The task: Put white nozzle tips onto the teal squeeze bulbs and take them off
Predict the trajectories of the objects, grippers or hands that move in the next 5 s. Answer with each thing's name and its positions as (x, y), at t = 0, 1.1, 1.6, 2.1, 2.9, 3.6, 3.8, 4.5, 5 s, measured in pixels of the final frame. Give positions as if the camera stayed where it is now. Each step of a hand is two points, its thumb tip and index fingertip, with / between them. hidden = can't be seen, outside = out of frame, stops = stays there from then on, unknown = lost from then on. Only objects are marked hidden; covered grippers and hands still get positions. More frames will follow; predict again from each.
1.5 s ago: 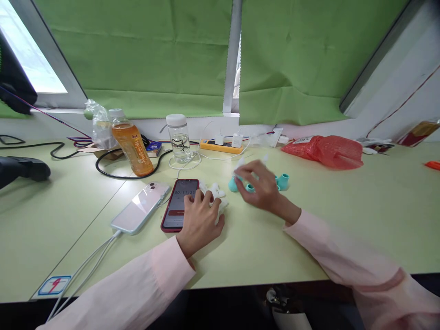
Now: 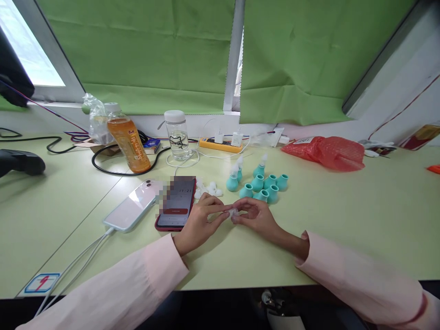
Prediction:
teal squeeze bulb: (246, 192) (246, 192) (246, 192) (246, 192) (245, 194) (231, 224) (236, 218) (241, 216) (247, 226)
white nozzle tip: (234, 214) (231, 219) (217, 217) (224, 205) (227, 197) stops
clear plastic nozzle base: (227, 210) (221, 209) (209, 191) (201, 183) (204, 190) (220, 199) (221, 202) (224, 209) (223, 209)
left hand: (229, 213)/(236, 207) (225, 214)/(230, 200) (213, 194)/(209, 185) (205, 185)/(203, 175) (212, 193)/(207, 182) (221, 201)/(229, 192) (224, 202)/(223, 186) (230, 213)/(230, 207) (229, 212)/(231, 211)
right hand: (233, 220)/(234, 209) (232, 218)/(230, 199) (216, 222)/(212, 214) (225, 208)/(219, 203) (241, 186)/(242, 177) (225, 236)/(223, 221) (224, 225)/(228, 218) (227, 228)/(242, 227) (241, 237)/(243, 236)

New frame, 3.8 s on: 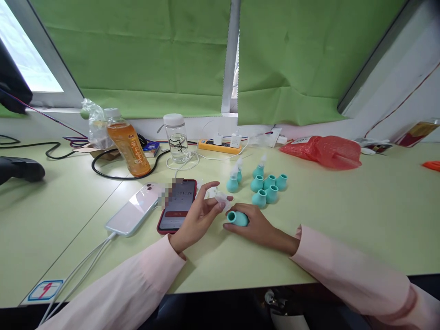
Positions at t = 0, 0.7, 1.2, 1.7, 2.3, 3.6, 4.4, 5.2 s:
teal squeeze bulb: (238, 219) (242, 218) (247, 227) (242, 222) (241, 224) (242, 238) (240, 225) (208, 217)
clear plastic nozzle base: (222, 204) (225, 210) (224, 211) (224, 213) (225, 216) (225, 236) (234, 212) (202, 194)
left hand: (226, 204)/(224, 188) (231, 214)/(231, 209) (231, 214)/(232, 213) (231, 213)/(230, 220) (232, 216)/(231, 224) (229, 228)/(214, 241) (233, 219)/(234, 210) (206, 197)/(205, 196)
right hand: (226, 226)/(230, 219) (229, 229)/(243, 228) (242, 238)/(244, 237) (234, 232)/(245, 232) (235, 227)/(240, 229) (239, 256)/(245, 251) (224, 236)/(219, 215) (220, 209)/(212, 193)

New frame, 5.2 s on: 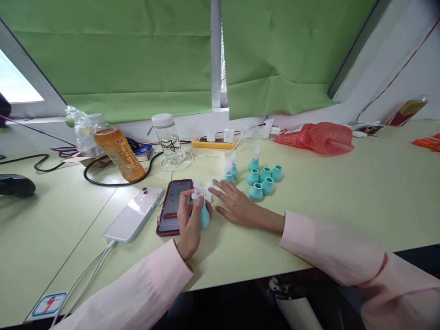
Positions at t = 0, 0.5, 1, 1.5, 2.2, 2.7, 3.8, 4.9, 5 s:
teal squeeze bulb: (204, 216) (203, 211) (211, 217) (213, 223) (213, 227) (208, 159) (214, 225) (215, 176) (215, 176)
white nozzle tip: hidden (218, 196) (235, 201) (235, 207) (232, 209) (216, 141) (231, 202) (216, 161) (215, 160)
clear plastic nozzle base: (198, 193) (211, 199) (225, 208) (226, 213) (224, 214) (212, 148) (225, 211) hidden hidden
left hand: (202, 196)/(201, 195) (216, 201)/(216, 202) (228, 214)/(228, 219) (229, 220)/(230, 216) (227, 222)/(229, 210) (203, 198)/(198, 188) (225, 221)/(226, 209) (208, 206)/(209, 198) (207, 205)/(208, 201)
right hand: (218, 207)/(209, 191) (221, 197)/(219, 197) (239, 205)/(235, 198) (238, 212)/(233, 208) (234, 210)/(233, 212) (214, 136)/(215, 141) (243, 207)/(230, 200) (210, 165)/(207, 161) (211, 182)/(208, 183)

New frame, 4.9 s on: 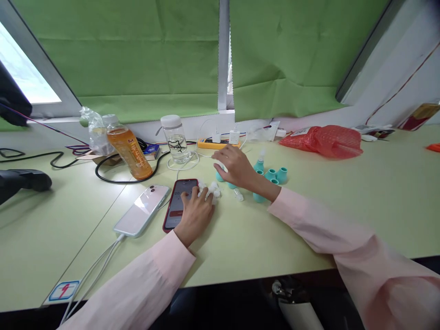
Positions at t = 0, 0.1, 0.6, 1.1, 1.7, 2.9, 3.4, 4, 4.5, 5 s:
white nozzle tip: (238, 194) (235, 194) (224, 194) (235, 198) (232, 206) (235, 205) (235, 205) (233, 207) stops
clear plastic nozzle base: hidden hidden hidden hidden hidden (205, 203) (209, 206) (226, 201) stops
left hand: (212, 205)/(214, 198) (212, 204)/(212, 200) (210, 203)/(215, 196) (220, 207)/(228, 195) (213, 210)/(223, 211) (211, 194)/(217, 194) (220, 201)/(223, 200) (226, 205)/(221, 205) stops
right hand: (216, 165)/(213, 162) (216, 182)/(213, 183) (224, 197)/(217, 191) (235, 203)/(232, 197) (232, 211)/(228, 204) (239, 198)/(233, 194) (237, 198)/(231, 195) (234, 201)/(232, 195) stops

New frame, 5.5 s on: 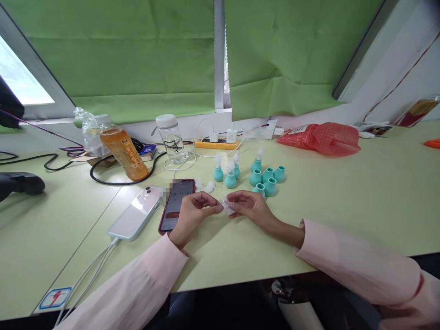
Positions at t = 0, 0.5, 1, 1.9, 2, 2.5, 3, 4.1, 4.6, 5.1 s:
clear plastic nozzle base: (223, 204) (223, 204) (222, 204) (224, 204) (224, 205) (223, 206) (223, 208) (214, 196) stops
left hand: (224, 209)/(216, 207) (225, 210)/(218, 205) (224, 211)/(218, 205) (225, 212)/(219, 207) (226, 212)/(219, 207) (225, 208)/(220, 206) (229, 207)/(234, 214) (222, 202)/(217, 195) (223, 203)/(221, 193) (220, 203)/(217, 193)
right hand: (230, 206)/(227, 199) (230, 207)/(228, 199) (230, 207)/(228, 199) (230, 208)/(228, 200) (230, 209)/(227, 201) (231, 207)/(229, 199) (231, 209)/(228, 205) (236, 210)/(230, 205) (234, 208)/(230, 199) (250, 195)/(244, 186)

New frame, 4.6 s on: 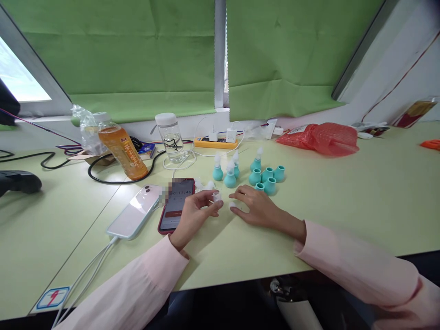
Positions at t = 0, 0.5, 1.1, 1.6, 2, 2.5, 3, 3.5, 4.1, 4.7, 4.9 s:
teal squeeze bulb: (259, 188) (255, 193) (234, 226) (239, 205) (242, 213) (242, 214) (242, 212) (250, 197) (249, 204) (248, 207) (247, 209)
white nozzle tip: (232, 204) (232, 204) hidden hidden hidden hidden hidden hidden (218, 200) (222, 204) (221, 205)
clear plastic nozzle base: (217, 198) (214, 197) (214, 195) (218, 198) (223, 206) (224, 211) (224, 211) (237, 183) (232, 200) (232, 204) (232, 205)
left hand: (223, 202)/(221, 192) (219, 203)/(217, 192) (217, 196)/(213, 191) (219, 199)/(214, 191) (226, 208)/(224, 201) (231, 213)/(227, 206) (231, 215)/(229, 206) (231, 220)/(240, 209) (223, 205)/(220, 200) (225, 207)/(227, 197) (225, 209)/(228, 198)
right hand: (234, 208)/(229, 198) (249, 194)/(244, 185) (229, 243)/(224, 212) (230, 213)/(231, 202) (237, 214)/(237, 214) (237, 219)/(238, 219) (233, 225)/(236, 225) (239, 191)/(240, 197) (242, 208)/(237, 203) (237, 209)/(233, 203) (236, 210)/(233, 202)

